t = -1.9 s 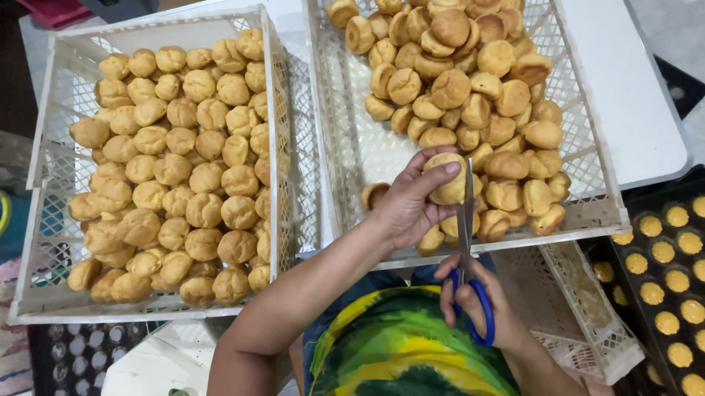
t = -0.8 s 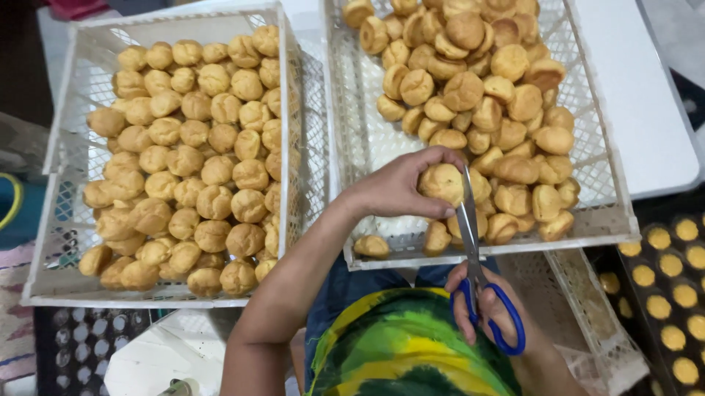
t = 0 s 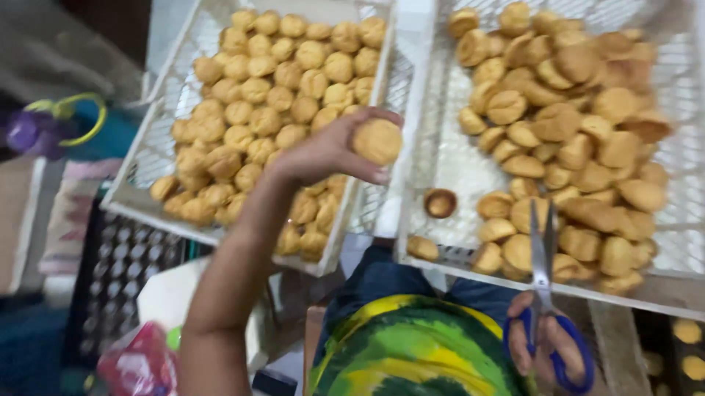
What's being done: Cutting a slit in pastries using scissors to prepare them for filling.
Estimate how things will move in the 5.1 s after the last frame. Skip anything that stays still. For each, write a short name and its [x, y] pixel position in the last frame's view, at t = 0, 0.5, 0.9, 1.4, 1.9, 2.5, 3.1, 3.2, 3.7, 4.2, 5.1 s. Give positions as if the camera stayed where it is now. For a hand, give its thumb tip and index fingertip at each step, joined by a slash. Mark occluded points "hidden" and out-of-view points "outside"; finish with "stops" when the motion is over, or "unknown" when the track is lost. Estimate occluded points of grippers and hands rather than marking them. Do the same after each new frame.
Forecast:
blue-handled scissors: [542, 288] [501, 279] [496, 271] [503, 283] [557, 319] [546, 300] [509, 277] [506, 278] [509, 273] [516, 271] [527, 288]
golden puff pastry: [377, 142] [152, 162] [162, 150] [165, 158] stops
golden puff pastry: [523, 166] [523, 166] [523, 166] [523, 166] [515, 161] [504, 154] [493, 151] [493, 151] [505, 170] [520, 188] [505, 183]
left hand: [385, 180]/[399, 126] [174, 180]/[145, 153] [176, 145]/[148, 146] [280, 112]/[245, 91] [526, 147]/[506, 148] [518, 156]/[512, 137] [512, 149]/[509, 129] [511, 147]/[508, 127] [523, 165]/[521, 148] [538, 194]/[539, 166] [514, 207]/[538, 168]
right hand: [550, 323]/[511, 312] [510, 297]/[479, 291] [504, 296]/[473, 290] [502, 306]/[476, 301] [555, 343]/[520, 331] [542, 320]/[512, 314] [516, 307]/[473, 287] [513, 308]/[471, 286] [509, 304]/[473, 284] [505, 295]/[482, 288] [545, 309]/[498, 306]

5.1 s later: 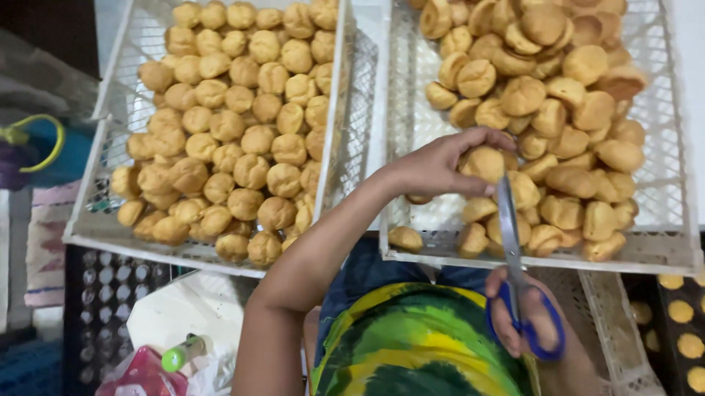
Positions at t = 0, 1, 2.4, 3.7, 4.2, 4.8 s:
blue-handled scissors: [514, 273] [516, 273] [566, 306] [683, 299] [633, 282] [488, 278]
golden puff pastry: [481, 167] [392, 147] [150, 218] stops
golden puff pastry: hidden hidden hidden hidden [549, 134] [485, 144]
left hand: [493, 191]/[513, 148] [403, 157]/[424, 121] [525, 106]/[550, 74] [521, 104]/[520, 101] [546, 151]/[528, 125] [496, 149]/[494, 115]
right hand: [534, 294]/[488, 293] [536, 295]/[491, 296] [567, 333]/[529, 319] [643, 301]/[636, 288] [598, 290]/[591, 276] [497, 321]/[457, 291]

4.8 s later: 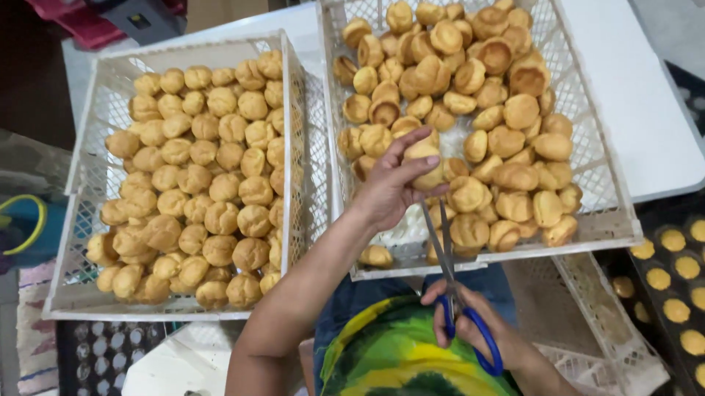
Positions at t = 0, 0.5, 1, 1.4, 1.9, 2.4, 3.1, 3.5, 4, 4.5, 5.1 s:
blue-handled scissors: [451, 284] [453, 285] [466, 278] [473, 284] [478, 286] [480, 288] [462, 280] [505, 286] [504, 287] [449, 290] [431, 282]
golden puff pastry: [423, 161] [419, 166] [449, 199] [442, 193] [445, 202] [338, 190] [251, 248] [215, 272] stops
golden puff pastry: hidden hidden hidden hidden hidden hidden hidden hidden [455, 151] [401, 172] [387, 168]
left hand: [435, 163]/[430, 132] [431, 158]/[429, 143] [459, 197]/[459, 179] [460, 207]/[458, 174] [454, 229]/[473, 182] [351, 214]/[355, 173] [239, 266]/[227, 238] [430, 157]/[446, 143] [481, 165]/[461, 153] [413, 166]/[406, 150] [381, 143]/[389, 145]
right hand: [461, 325]/[427, 302] [464, 323]/[425, 298] [471, 312]/[436, 289] [486, 322]/[443, 305] [493, 325]/[451, 311] [503, 318]/[458, 310] [468, 300]/[441, 299] [504, 310]/[475, 302] [496, 313]/[473, 303] [444, 319]/[426, 304] [437, 316]/[408, 301]

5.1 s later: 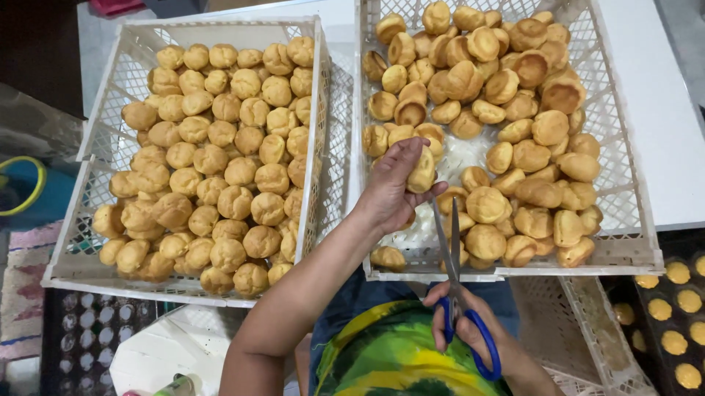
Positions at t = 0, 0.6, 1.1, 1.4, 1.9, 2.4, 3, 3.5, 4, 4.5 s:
blue-handled scissors: [455, 288] [455, 281] [458, 280] [466, 281] [473, 279] [487, 292] [481, 280] [489, 285] [549, 299] [530, 292]
golden puff pastry: [419, 168] [436, 186] [440, 194] [434, 182] [445, 198] [415, 156] [198, 254] [201, 267] [203, 279] [203, 279]
left hand: [417, 142]/[422, 145] [446, 171]/[438, 166] [446, 173]/[443, 174] [453, 176]/[447, 160] [464, 225]/[462, 173] [428, 158]/[420, 138] [223, 253]/[187, 262] [248, 224]/[214, 212] [441, 150]/[446, 142] [509, 139]/[489, 148]
right hand: [462, 323]/[427, 304] [453, 310]/[426, 291] [447, 303]/[433, 292] [473, 306]/[440, 300] [483, 310]/[444, 304] [509, 318]/[459, 317] [488, 304]/[457, 303] [492, 306]/[463, 305] [552, 323]/[515, 315] [527, 316]/[497, 308]

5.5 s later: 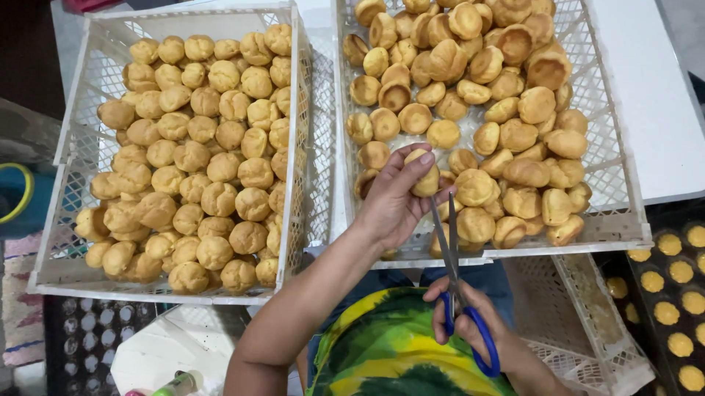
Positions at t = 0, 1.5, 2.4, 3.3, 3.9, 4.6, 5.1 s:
blue-handled scissors: [454, 286] [460, 299] [457, 284] [448, 287] [486, 282] [449, 288] [456, 289]
golden puff pastry: [422, 173] [400, 220] [205, 226] [163, 276] stops
browned puff pastry: hidden [404, 168] [404, 168] [404, 168] [425, 153] [399, 184] [403, 192]
left hand: [429, 160]/[426, 150] [415, 241]/[418, 203] [227, 217]/[227, 203] [387, 195]/[398, 159] [402, 179]/[413, 128] [408, 182]/[401, 162] [419, 198]/[408, 168]
right hand: [458, 322]/[428, 297] [478, 330]/[444, 333] [478, 308]/[450, 312] [454, 314]/[429, 319] [494, 313]/[463, 305] [459, 321]/[425, 306] [451, 313]/[438, 313]

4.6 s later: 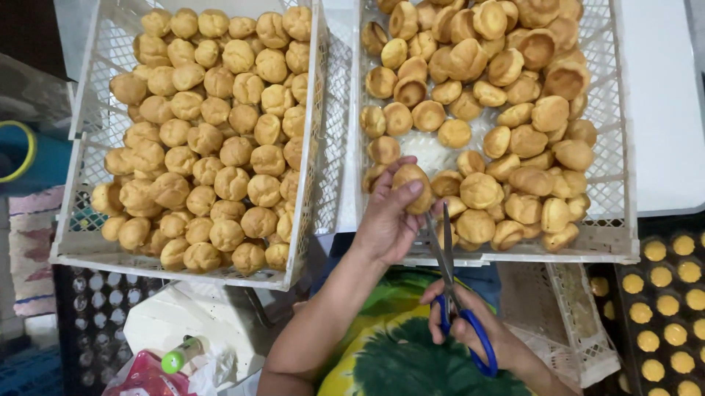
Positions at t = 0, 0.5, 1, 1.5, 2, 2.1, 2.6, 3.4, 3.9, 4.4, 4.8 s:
blue-handled scissors: [449, 288] [455, 287] [457, 288] [450, 286] [445, 289] [445, 289] [460, 294] [437, 281] [525, 287] [470, 274] [454, 276]
browned puff pastry: [412, 188] [415, 197] [412, 219] [406, 209] [399, 213] [399, 213] [321, 186] [219, 224] [162, 246] stops
small golden puff pastry: [454, 133] [454, 133] [454, 133] [454, 133] [454, 133] [454, 133] [454, 133] [454, 133] [446, 141] [436, 151] [419, 167]
left hand: [420, 186]/[414, 163] [429, 201]/[420, 170] [427, 247]/[435, 190] [418, 241]/[408, 176] [401, 239]/[413, 194] [402, 236]/[411, 194] [344, 203]/[328, 158] [193, 193]/[162, 169] [467, 137]/[476, 134] [448, 164]/[445, 128] [429, 167]/[425, 140]
right hand: [457, 322]/[425, 302] [449, 310]/[436, 308] [465, 316]/[431, 320] [450, 313]/[434, 318] [454, 315]/[423, 318] [456, 312]/[423, 317] [482, 321]/[443, 322] [445, 308]/[424, 310] [525, 314]/[491, 303] [480, 311]/[443, 290] [462, 313]/[431, 292]

